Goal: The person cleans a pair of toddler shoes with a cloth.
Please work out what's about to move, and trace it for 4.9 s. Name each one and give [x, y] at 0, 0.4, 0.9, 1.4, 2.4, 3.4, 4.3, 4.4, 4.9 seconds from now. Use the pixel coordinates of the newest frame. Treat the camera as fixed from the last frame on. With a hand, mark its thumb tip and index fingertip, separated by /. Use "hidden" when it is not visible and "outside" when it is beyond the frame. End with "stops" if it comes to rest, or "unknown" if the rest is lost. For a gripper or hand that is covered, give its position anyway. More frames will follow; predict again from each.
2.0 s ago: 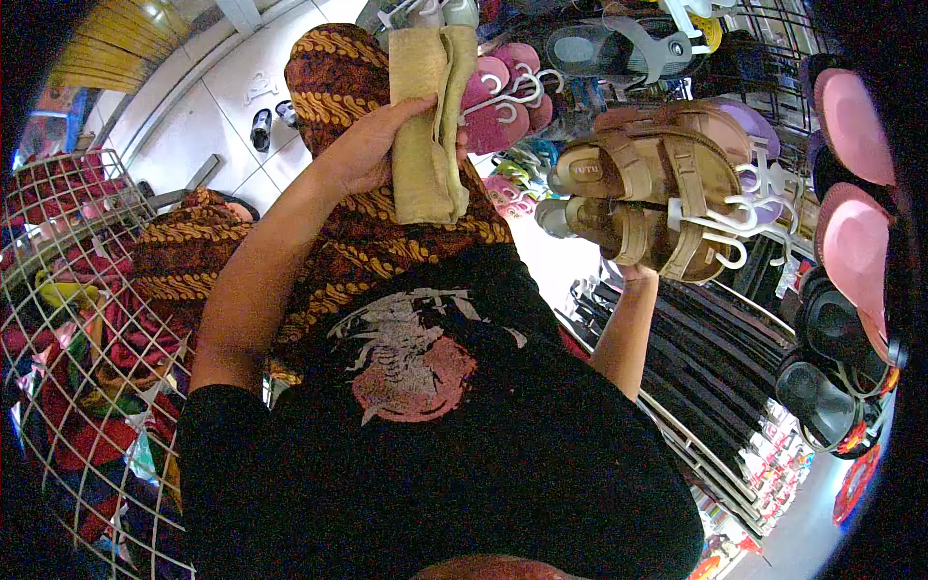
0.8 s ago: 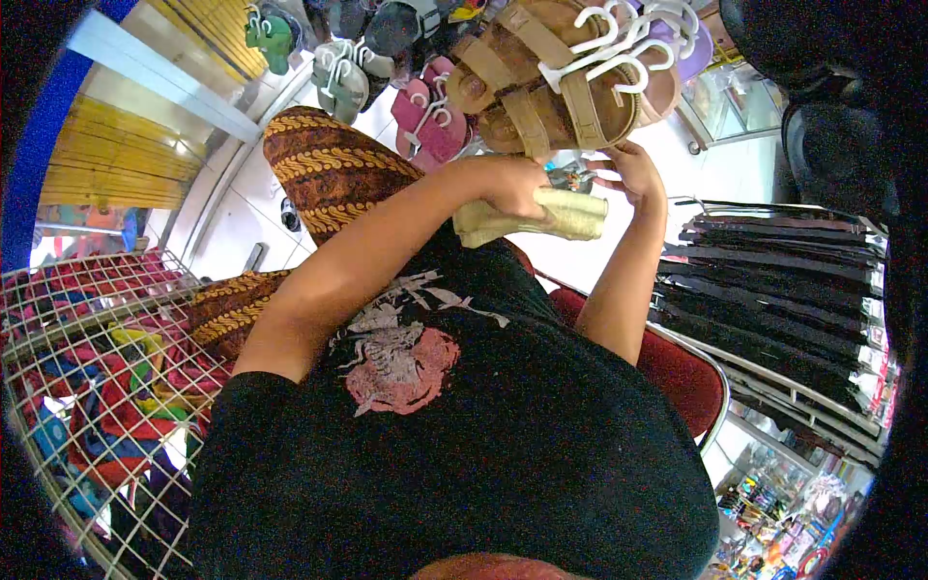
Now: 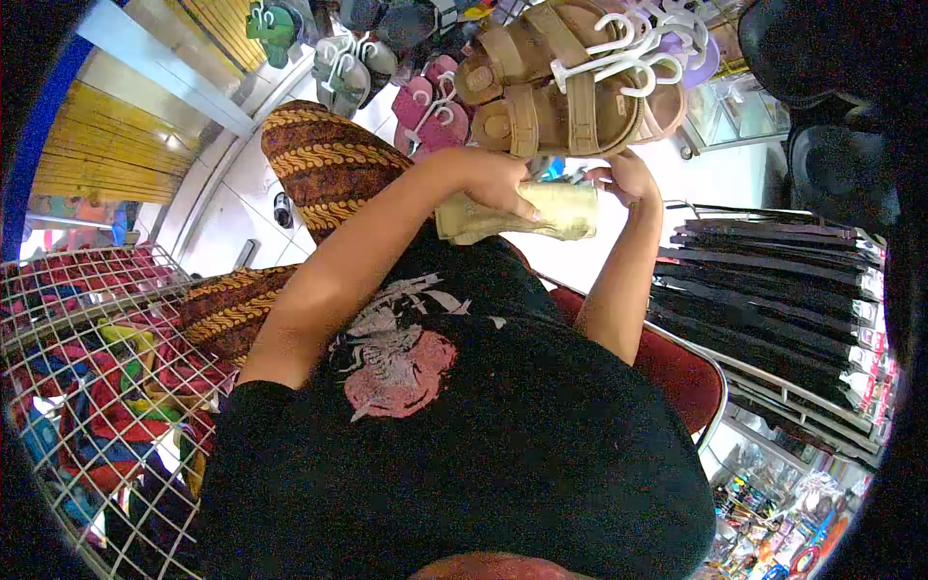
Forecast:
folded yellow-beige cloth: [522, 212] [507, 209] [504, 205] [464, 242] [228, 169] [154, 163] [185, 155] [180, 140] [176, 135]
pair of grey toddler shoes with charms and hanger: [558, 173] [569, 179] [553, 169] [498, 187] [435, 186] [232, 168] [243, 183] [236, 180] [228, 167]
left hand: [539, 225]/[520, 195] [514, 225]/[494, 200] [508, 218]/[502, 191] [439, 249]/[450, 231] [201, 161]/[227, 142] [151, 182]/[174, 169] [194, 165]/[202, 165] [186, 161]/[195, 162] [170, 161]/[181, 157]
right hand: [599, 149]/[590, 146] [591, 146]/[579, 142] [572, 153]/[566, 133] [548, 123]/[540, 126] [445, 132]/[423, 131] [165, 116]/[163, 135] [178, 132]/[188, 142] [183, 112]/[190, 126] [182, 128]/[184, 139]

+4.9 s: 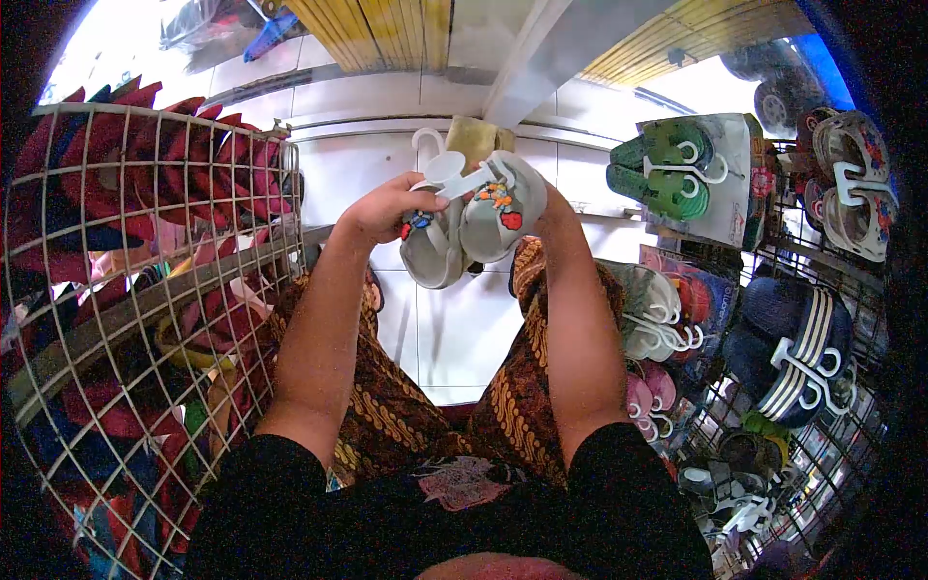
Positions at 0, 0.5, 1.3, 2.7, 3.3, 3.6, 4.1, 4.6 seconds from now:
folded yellow-beige cloth: [477, 142] [529, 201] [527, 270] [500, 192] [490, 197] [491, 185] [553, 210] [552, 207]
pair of grey toddler shoes with charms and hanger: [467, 220] [444, 192] [457, 273] [456, 231] [450, 238] [453, 224] stops
left hand: [444, 203]/[455, 196] [419, 184]/[429, 166] [458, 249]/[457, 238] [465, 225]/[446, 198] [465, 230]/[445, 207] [464, 215]/[445, 201] [465, 212]/[450, 191] [473, 213]/[455, 195]
right hand: [499, 161]/[476, 155] [540, 157]/[542, 148] [493, 245]/[493, 235] [482, 200]/[507, 180] [482, 206]/[488, 180] [484, 190]/[491, 169] [489, 194]/[480, 168] [494, 203]/[480, 171]

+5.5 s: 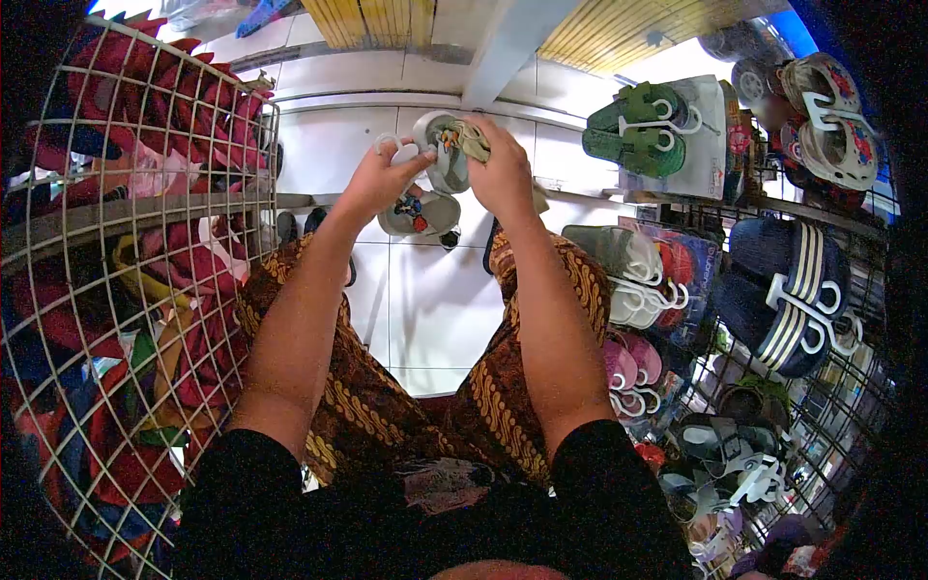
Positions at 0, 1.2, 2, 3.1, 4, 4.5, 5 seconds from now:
folded yellow-beige cloth: [474, 142] [470, 148] [468, 171] [456, 130] [480, 182] [499, 197] [498, 190]
pair of grey toddler shoes with charms and hanger: [432, 180] [427, 151] [418, 170] [408, 168] [400, 139] [413, 186] [431, 205]
left hand: [435, 157]/[424, 153] [425, 137]/[427, 110] [425, 146]/[425, 128] [419, 159]/[405, 133] [383, 92]/[379, 98] [404, 136]/[391, 141] [431, 151]/[414, 152]
right hand: [472, 150]/[471, 120] [456, 122]/[457, 120] [456, 143]/[460, 132] [450, 143]/[449, 107] [460, 133]/[462, 130] [492, 136]/[484, 139] [477, 116]/[472, 141]

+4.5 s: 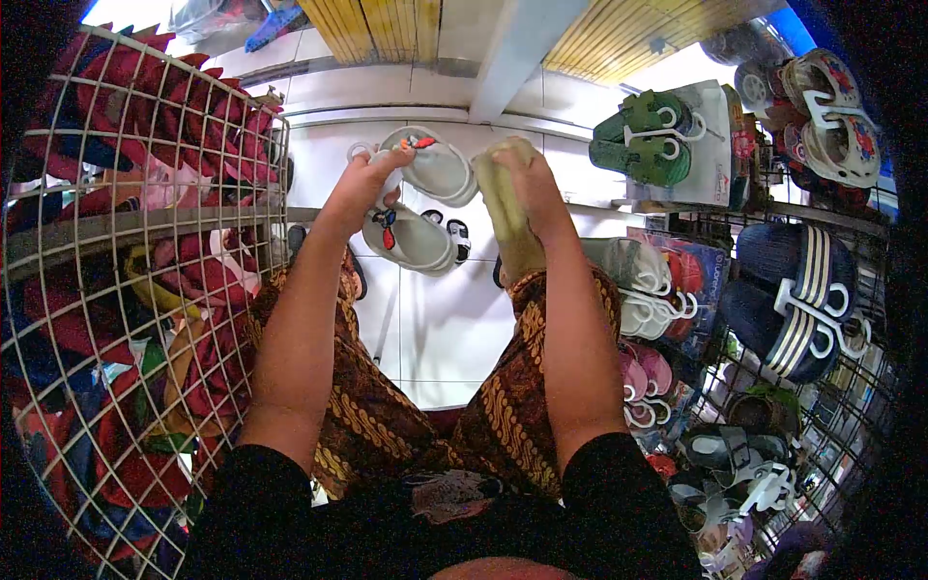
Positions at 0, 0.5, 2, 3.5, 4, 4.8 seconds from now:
folded yellow-beige cloth: [506, 210] [505, 203] [483, 164] [477, 199] [477, 205] [494, 156]
pair of grey toddler shoes with charms and hanger: [420, 200] [439, 219] [433, 161] [434, 123] [431, 134] [447, 187]
left hand: [411, 151]/[398, 156] [437, 165]/[422, 166] [405, 105]/[422, 132] [362, 99]/[408, 100] [384, 108]/[404, 112] [435, 158]/[438, 155]
right hand: [497, 150]/[490, 152] [482, 129]/[479, 155] [466, 105]/[476, 110] [463, 146]/[473, 129] [504, 119]/[502, 125] [480, 143]/[507, 136]

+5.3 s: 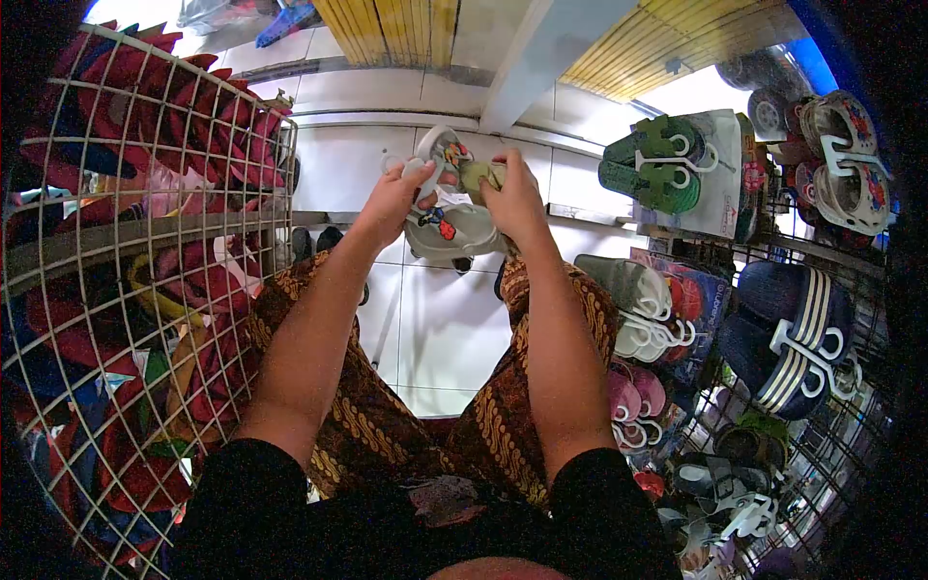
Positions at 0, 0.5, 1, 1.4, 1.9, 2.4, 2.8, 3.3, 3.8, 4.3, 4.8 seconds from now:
folded yellow-beige cloth: [481, 178] [479, 168] [498, 199] [497, 187] [501, 200] [505, 217] [507, 219] [501, 212] [487, 165] [486, 170] [489, 192]
pair of grey toddler shoes with charms and hanger: [450, 199] [447, 190] [444, 164] [449, 174] [447, 190] [454, 207] [455, 202] [452, 198] [453, 207] [459, 211] [457, 230]
left hand: [436, 166]/[442, 169] [443, 164]/[446, 151] [443, 143]/[443, 120] [446, 147]/[450, 133] [445, 161]/[447, 152] [450, 175]/[451, 176] [445, 168]/[447, 172] [441, 159]/[442, 167] [461, 177]/[452, 183] [461, 180]/[452, 184] [467, 206]/[460, 206]
right hand: [479, 179]/[500, 158] [473, 179]/[483, 165] [493, 153]/[507, 147] [487, 143]/[499, 133] [487, 158]/[498, 142] [492, 175]/[507, 155] [493, 173]/[509, 159] [488, 166]/[500, 156] [491, 171]/[484, 144] [485, 177]/[481, 148] [487, 193]/[482, 169]

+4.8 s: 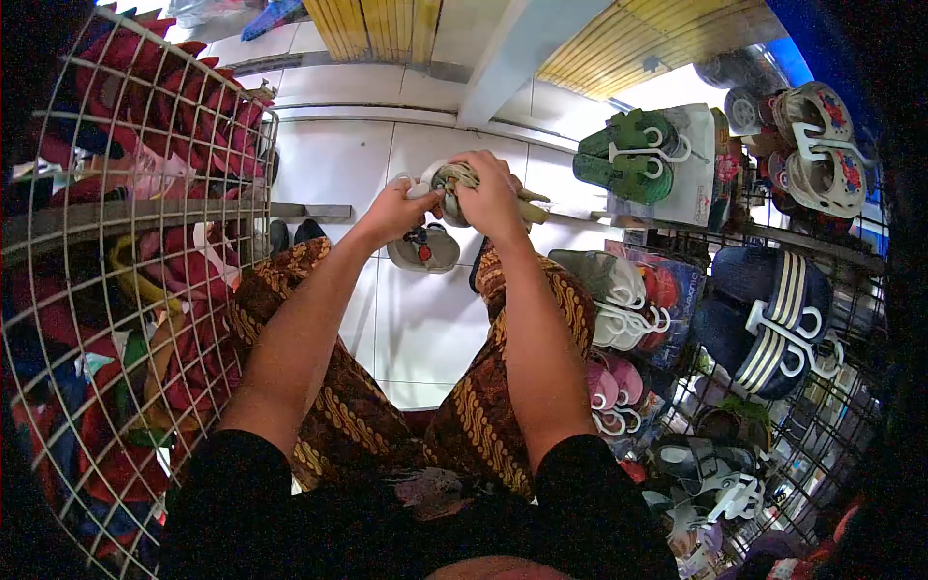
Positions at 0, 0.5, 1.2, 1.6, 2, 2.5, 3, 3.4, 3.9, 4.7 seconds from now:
folded yellow-beige cloth: [464, 180] [475, 178] [471, 150] [448, 159] [434, 178] [465, 180] [453, 173] [455, 167] [447, 170] [449, 185]
pair of grey toddler shoes with charms and hanger: [432, 217] [411, 142] [416, 132] [415, 140] [407, 136] [410, 123] [420, 122] [419, 116] [408, 112] [407, 118]
left hand: [442, 193]/[435, 195] [368, 124]/[387, 130] [372, 111]/[391, 122] [378, 107]/[393, 128] [379, 121]/[408, 124] [378, 118]/[406, 118] [395, 121]/[408, 125] [402, 122]/[406, 128] [386, 115]/[399, 117] [380, 125]/[386, 125]
right hand: [462, 180]/[457, 158] [502, 143]/[503, 137] [472, 135]/[475, 113] [456, 132]/[441, 137] [429, 163]/[422, 152] [479, 136]/[460, 137] [461, 133]/[453, 128] [465, 131]/[457, 127] [446, 129]/[441, 130] [455, 146]/[452, 138]

